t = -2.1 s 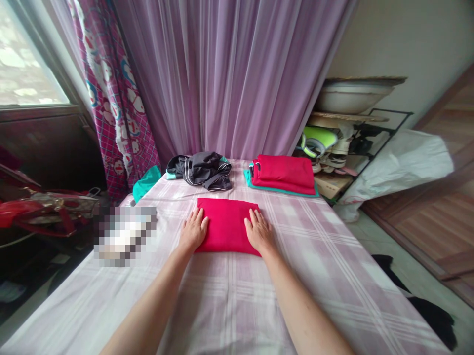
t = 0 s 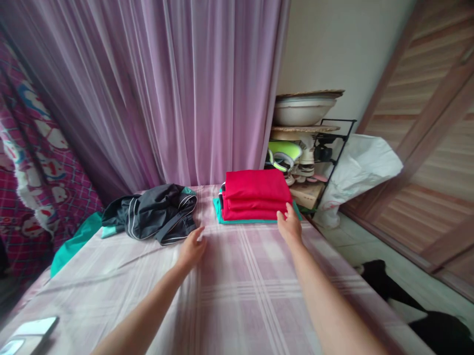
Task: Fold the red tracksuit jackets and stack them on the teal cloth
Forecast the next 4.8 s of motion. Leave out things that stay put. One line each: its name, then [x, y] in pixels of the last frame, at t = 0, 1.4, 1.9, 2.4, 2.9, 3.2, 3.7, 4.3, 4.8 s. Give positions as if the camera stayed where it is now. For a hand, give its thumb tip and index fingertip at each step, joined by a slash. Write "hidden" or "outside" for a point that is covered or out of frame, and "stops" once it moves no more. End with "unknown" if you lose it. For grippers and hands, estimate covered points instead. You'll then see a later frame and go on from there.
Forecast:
dark grey garment with teal trim: [154, 212] [155, 232] [154, 267] [147, 276] [147, 276] [147, 276] [149, 276] [146, 313] [129, 316]
left hand: [203, 239]/[205, 227] [174, 271]/[178, 264] outside/[201, 335] outside/[135, 346] outside outside/[118, 354] [121, 315]/[113, 298] outside outside

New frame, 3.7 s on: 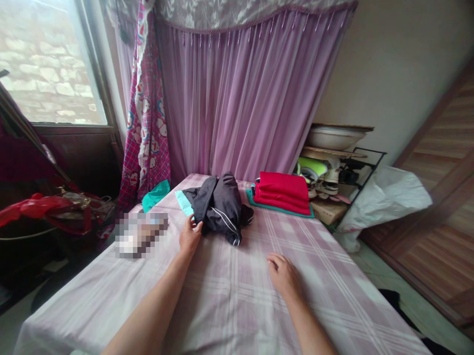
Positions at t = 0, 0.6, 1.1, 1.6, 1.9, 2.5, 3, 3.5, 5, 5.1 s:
dark grey garment with teal trim: [216, 207] [221, 215] [216, 212] [213, 214] [226, 224] [247, 234] [231, 231] [227, 232] [226, 237] [225, 236]
left hand: [200, 222]/[194, 215] [223, 253]/[230, 253] [214, 248]/[209, 232] [211, 246]/[212, 244] [211, 245]/[213, 241] [215, 249]/[215, 239] [199, 239]/[194, 226] stops
right hand: [272, 263]/[264, 260] [261, 251]/[261, 242] [222, 258]/[218, 253] [233, 216]/[235, 211] [254, 211]/[253, 208] [283, 228]/[289, 225] [217, 241]/[211, 240] [217, 262]/[211, 252] [243, 205]/[248, 195] [244, 210]/[246, 206]

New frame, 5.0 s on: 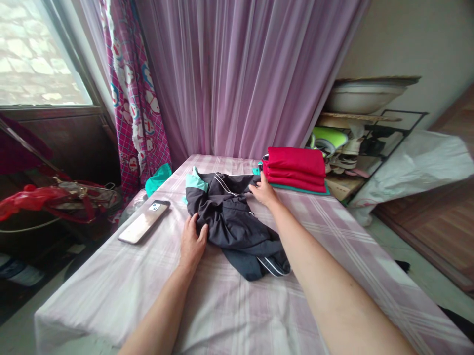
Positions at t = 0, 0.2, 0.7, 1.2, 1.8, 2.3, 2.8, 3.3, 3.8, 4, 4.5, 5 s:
dark grey garment with teal trim: [233, 220] [232, 219] [236, 218] [246, 212] [240, 214] [240, 217] [234, 204] [234, 195] [228, 194] [227, 195] [232, 203] [234, 203]
left hand: [206, 224]/[199, 213] [205, 225]/[200, 213] [204, 226]/[202, 216] [216, 220]/[215, 208] [208, 219]/[210, 220] [201, 199]/[203, 184] [203, 192]/[205, 192] [200, 198]/[202, 190] [202, 213]/[205, 208] stops
right hand: [250, 185]/[256, 173] [252, 191]/[253, 186] [264, 219]/[262, 212] [286, 202]/[290, 185] [266, 213]/[274, 197] [271, 227]/[271, 212] [282, 194]/[273, 180] [282, 189]/[278, 178] [225, 185]/[227, 177] [223, 187]/[223, 183] [264, 219]/[274, 233] [286, 203]/[290, 195]

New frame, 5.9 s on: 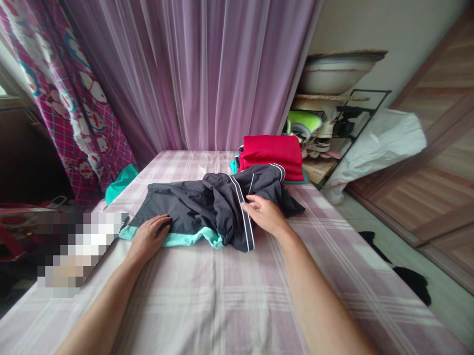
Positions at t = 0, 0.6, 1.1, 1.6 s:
dark grey garment with teal trim: [217, 207] [219, 214] [224, 222] [224, 221]
right hand: [248, 205]/[246, 197] [259, 211]/[256, 210] [278, 239]/[277, 243] [276, 214]/[276, 219]

